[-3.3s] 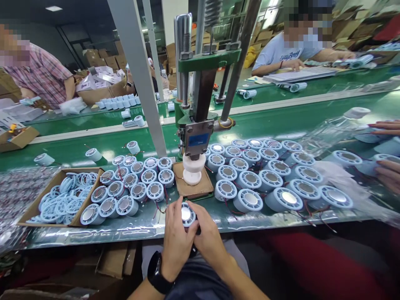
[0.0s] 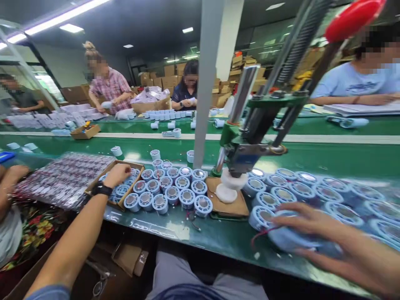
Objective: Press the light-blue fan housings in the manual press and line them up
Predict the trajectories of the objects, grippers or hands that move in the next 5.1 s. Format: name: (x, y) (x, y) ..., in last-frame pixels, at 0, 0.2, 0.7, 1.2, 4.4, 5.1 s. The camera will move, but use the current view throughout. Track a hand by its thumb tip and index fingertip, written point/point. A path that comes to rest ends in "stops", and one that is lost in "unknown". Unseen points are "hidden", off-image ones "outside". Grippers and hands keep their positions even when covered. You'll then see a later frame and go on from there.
light-blue fan housing: hidden (238, 242) (239, 235) (234, 231) (204, 205) (204, 205)
light-blue plastic grille ring: hidden (130, 168) (238, 232) (235, 228) hidden hidden
left hand: (130, 173)/(131, 173) (136, 168)/(136, 168) (231, 238)/(240, 241) (231, 236)/(232, 214) (173, 228)/(174, 204) (134, 173)/(130, 172)

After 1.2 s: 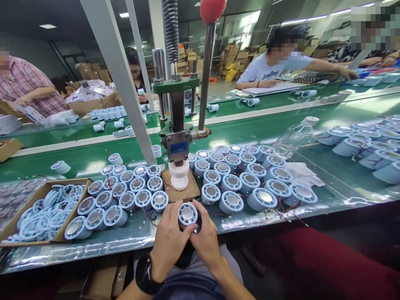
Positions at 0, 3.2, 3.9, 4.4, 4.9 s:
light-blue fan housing: (188, 216) (160, 202) stops
light-blue plastic grille ring: hidden hidden hidden (82, 189) (190, 215)
left hand: (186, 222)/(183, 202) (131, 239)/(127, 213) (78, 193)/(73, 193) (83, 192)/(83, 187) (187, 208)/(191, 202)

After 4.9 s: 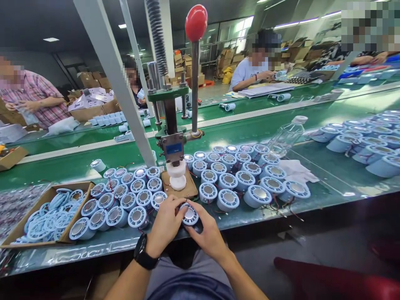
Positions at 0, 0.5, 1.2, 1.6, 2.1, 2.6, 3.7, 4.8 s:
press lever with red knob: (195, 67) (195, 67) (195, 67) (195, 67) (195, 67) (195, 67) (195, 77) hidden
light-blue fan housing: (189, 215) (188, 215) (188, 214) (190, 215) (189, 216) (187, 215) (159, 184) (159, 201)
left hand: (185, 207)/(190, 201) (188, 225)/(190, 202) (190, 223)/(188, 203) (191, 222)/(189, 203) (191, 222)/(188, 201) (190, 222)/(184, 202) (168, 188)/(162, 174) (153, 205)/(156, 189)
right hand: (189, 223)/(185, 201) (192, 226)/(188, 198) (192, 226)/(190, 196) (192, 225)/(191, 195) (193, 226)/(187, 198) (197, 226)/(184, 198) outside/(184, 25) unknown

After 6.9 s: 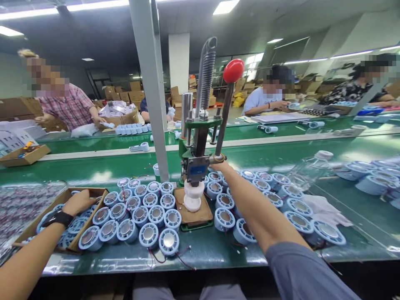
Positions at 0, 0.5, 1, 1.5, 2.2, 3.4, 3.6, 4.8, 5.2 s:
light-blue fan housing: hidden (240, 191) (209, 242) (206, 244) (210, 247) (205, 249) (205, 249) (186, 197) (192, 199)
light-blue plastic grille ring: hidden (90, 197) (139, 214) (206, 242) (211, 245) (206, 246) (205, 246) hidden hidden
left hand: (95, 199)/(92, 199) (87, 190)/(85, 195) (136, 218)/(136, 210) (200, 241)/(205, 228) (213, 264)/(207, 228) (209, 261)/(203, 236) (209, 259)/(202, 237) (195, 202)/(189, 187) (201, 206)/(197, 185)

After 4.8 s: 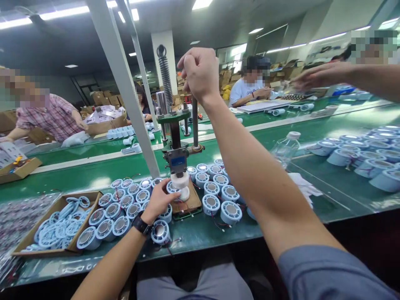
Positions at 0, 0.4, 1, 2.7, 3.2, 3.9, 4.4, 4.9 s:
press lever with red knob: (195, 104) (194, 103) (221, 116) (195, 99) stops
light-blue fan housing: (174, 189) (180, 190) (180, 191) (145, 191) stops
light-blue fan housing: hidden hidden hidden hidden hidden (226, 178) (191, 226) (192, 228)
left hand: (181, 192)/(176, 179) (187, 195)/(183, 177) (168, 237)/(167, 211) (161, 234)/(162, 212) (51, 208)/(61, 201) (86, 194)/(84, 202) (188, 232)/(189, 221) (191, 236)/(184, 215)
right hand: (187, 55)/(178, 72) (193, 42)/(182, 65) (227, 106)/(218, 80) (150, 205)/(139, 194) unknown

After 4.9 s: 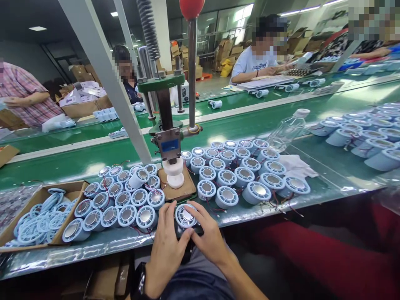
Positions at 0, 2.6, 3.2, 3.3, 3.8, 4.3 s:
press lever with red knob: (192, 57) (190, 64) (213, 190) (208, 167) (189, 64) (189, 64)
light-blue fan housing: (139, 178) (139, 178) (139, 178) (139, 178) (132, 184) (174, 214)
light-blue fan housing: (186, 217) (169, 178) (168, 181) (168, 181) (168, 181) (173, 182)
left hand: (184, 224)/(178, 203) (177, 181)/(170, 167) (114, 194)/(110, 180) (120, 196)/(117, 181) (140, 191)/(135, 171) (171, 224)/(178, 206)
right hand: (193, 225)/(183, 207) outside/(164, 19) (238, 235)/(241, 251) unknown

